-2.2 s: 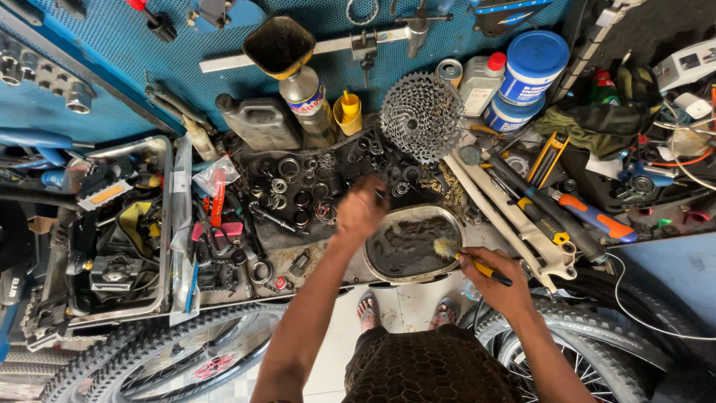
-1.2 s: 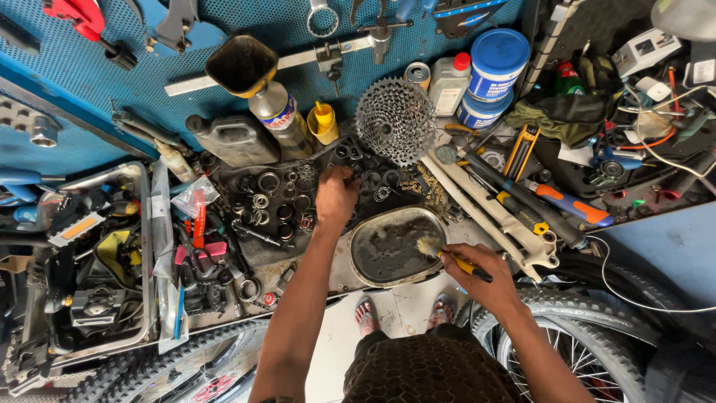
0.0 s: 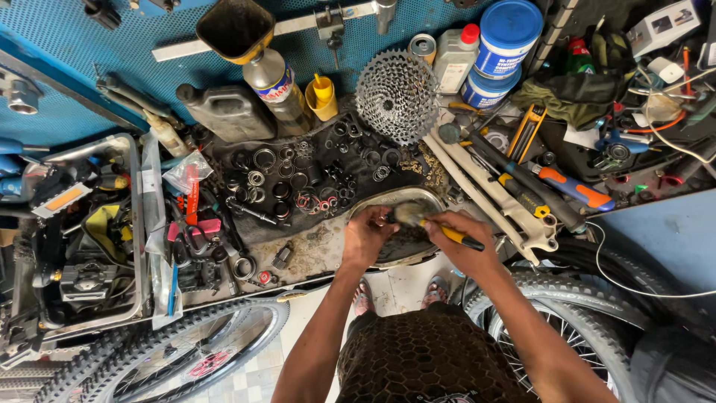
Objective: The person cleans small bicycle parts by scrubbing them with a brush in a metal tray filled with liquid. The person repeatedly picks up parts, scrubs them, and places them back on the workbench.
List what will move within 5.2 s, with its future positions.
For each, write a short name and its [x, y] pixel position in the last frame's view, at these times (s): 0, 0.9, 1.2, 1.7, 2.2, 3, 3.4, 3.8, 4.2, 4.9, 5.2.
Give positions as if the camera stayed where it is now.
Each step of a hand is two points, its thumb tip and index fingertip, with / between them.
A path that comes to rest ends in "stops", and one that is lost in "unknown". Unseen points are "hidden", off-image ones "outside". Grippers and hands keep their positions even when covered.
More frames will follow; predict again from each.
yellow-handled brush: [441, 229] [443, 234] [446, 227] [430, 232] [448, 228] [423, 231] [426, 231] [445, 228] [438, 232] [428, 230] [445, 227]
right hand: [428, 228]/[429, 220] [434, 243]/[437, 225] [434, 223]/[438, 216] [413, 233]/[412, 220] [433, 225]/[435, 217] [408, 233]/[405, 220] [411, 234]/[409, 220] [427, 226]/[427, 218] [424, 240]/[423, 226] [411, 227]/[416, 228] [429, 225]/[435, 220]

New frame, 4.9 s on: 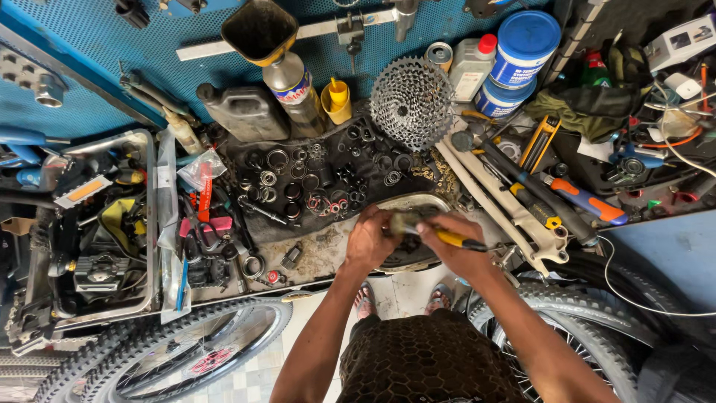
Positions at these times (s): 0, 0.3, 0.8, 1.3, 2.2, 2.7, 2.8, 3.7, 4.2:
yellow-handled brush: [439, 234] [456, 232] [470, 245] [465, 245] [454, 240] [454, 236] [452, 228] [465, 231] [453, 236]
small metal bearing ring: hidden hidden hidden hidden [373, 199] [382, 220] [391, 220] [387, 222] [386, 226]
left hand: [400, 234]/[395, 217] [400, 226]/[395, 208] [392, 238]/[395, 219] [344, 192]/[338, 176] [385, 201]/[378, 193] [393, 226]/[383, 209] [397, 227]/[394, 210] [399, 224]/[390, 206] [401, 229]/[394, 213]
right hand: [422, 230]/[426, 231] [440, 228]/[446, 224] [455, 239]/[460, 232] [449, 241]/[453, 233] [443, 243]/[446, 231] [444, 237]/[445, 230] [433, 224]/[437, 222] [452, 223]/[449, 221] [443, 240]/[449, 231]

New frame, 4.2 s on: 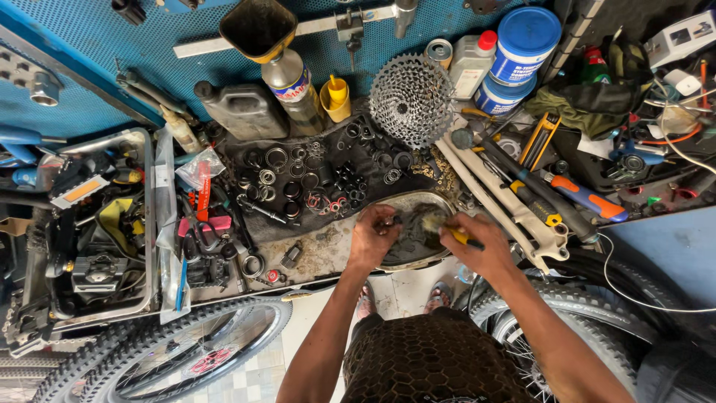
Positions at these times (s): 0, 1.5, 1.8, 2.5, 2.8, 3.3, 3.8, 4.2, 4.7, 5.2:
yellow-handled brush: [453, 233] [456, 238] [439, 232] [446, 227] [463, 233] [470, 245] stops
small metal bearing ring: [385, 224] [391, 225] [392, 225] [396, 224] [402, 221] [406, 216] [316, 146] hidden hidden hidden
left hand: [400, 226]/[393, 211] [402, 229]/[401, 210] [405, 228]/[396, 201] [406, 226]/[394, 198] [409, 224]/[407, 206] [410, 221]/[407, 202] [339, 158]/[336, 151] [346, 142]/[346, 134] [349, 138]/[341, 113] [385, 168]/[383, 142]
right hand: [443, 238]/[448, 228] [445, 238]/[453, 236] [419, 232]/[421, 227] [429, 224]/[433, 218] [448, 231]/[450, 226] [456, 241]/[457, 232] [448, 244]/[451, 236] [453, 246]/[453, 236] stops

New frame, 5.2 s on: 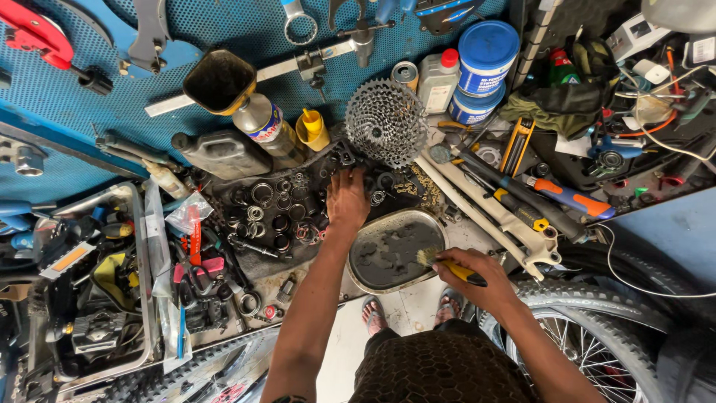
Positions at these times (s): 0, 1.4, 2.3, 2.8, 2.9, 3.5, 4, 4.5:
yellow-handled brush: [452, 268] [452, 271] [442, 263] [421, 236] [426, 236] [424, 255] [436, 251] [421, 248]
black metal ring: [385, 181] hidden [370, 216] [378, 229] [379, 229] [390, 228] [372, 249] [381, 232]
left hand: [364, 193]/[360, 169] [375, 176]/[385, 162] [363, 221]/[364, 206] [371, 238]/[371, 223] [375, 235]/[374, 223] [379, 234]/[381, 228] [373, 248]/[375, 240] [375, 244]/[377, 232]
right hand: [436, 270]/[436, 258] [438, 274]/[437, 261] [432, 274]/[437, 257] [408, 234]/[411, 237] [411, 228]/[409, 226] [409, 261]/[404, 246] [425, 252]/[425, 243] [402, 245]/[404, 247]

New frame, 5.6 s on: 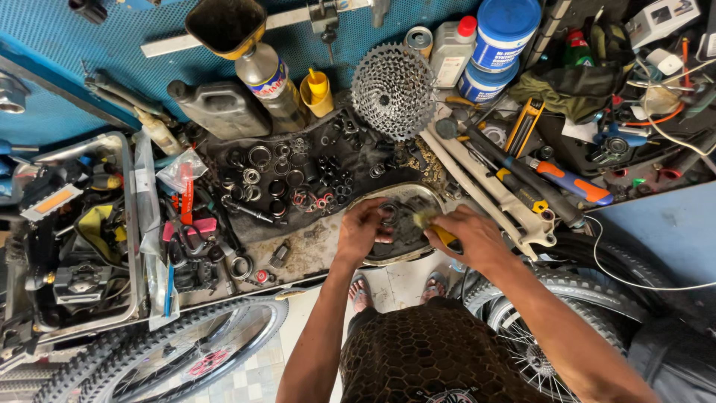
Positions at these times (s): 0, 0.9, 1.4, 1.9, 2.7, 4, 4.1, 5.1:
yellow-handled brush: [439, 232] [443, 225] [444, 223] [447, 220] [433, 215] [434, 232] [441, 222] [441, 228]
black metal ring: [388, 210] [384, 206] [388, 210] [393, 225] [384, 207] [381, 198] [380, 204] [389, 217]
left hand: [376, 213]/[385, 200] [375, 204]/[372, 195] [379, 213]/[380, 203] [383, 216]/[395, 212] [384, 210]/[386, 210] [370, 203]/[381, 196] [372, 207]/[381, 200] [378, 218]/[379, 212]
right hand: [431, 237]/[430, 227] [431, 224]/[436, 229] [428, 222]/[428, 213] [433, 222]/[431, 210] [416, 211]/[420, 209] [426, 239]/[429, 225] [427, 221]/[430, 219] [425, 234]/[422, 220]

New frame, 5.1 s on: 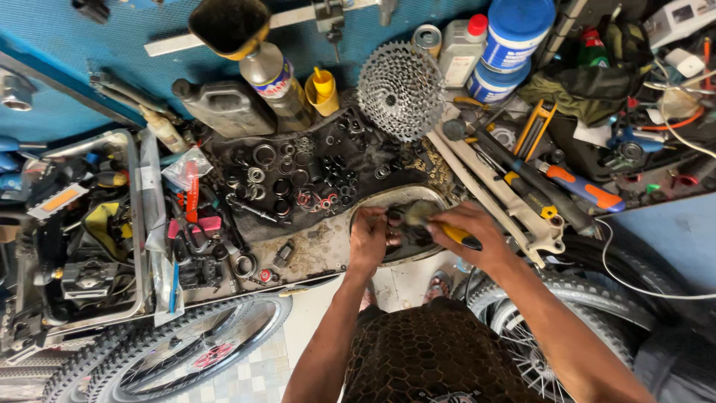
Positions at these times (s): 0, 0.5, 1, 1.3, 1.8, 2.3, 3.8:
yellow-handled brush: [445, 229] [440, 229] [440, 224] [446, 225] [435, 231] [442, 219] [438, 275]
left hand: [382, 218]/[384, 212] [389, 221]/[387, 200] [393, 218]/[393, 211] [395, 219]/[394, 214] [392, 218]/[388, 216] [390, 208]/[388, 205] [384, 187]/[377, 178]
right hand: [429, 235]/[426, 221] [433, 228]/[436, 215] [431, 216]/[432, 211] [437, 216]/[439, 211] [419, 229]/[419, 219] [425, 215]/[422, 206] [452, 235]/[446, 217]

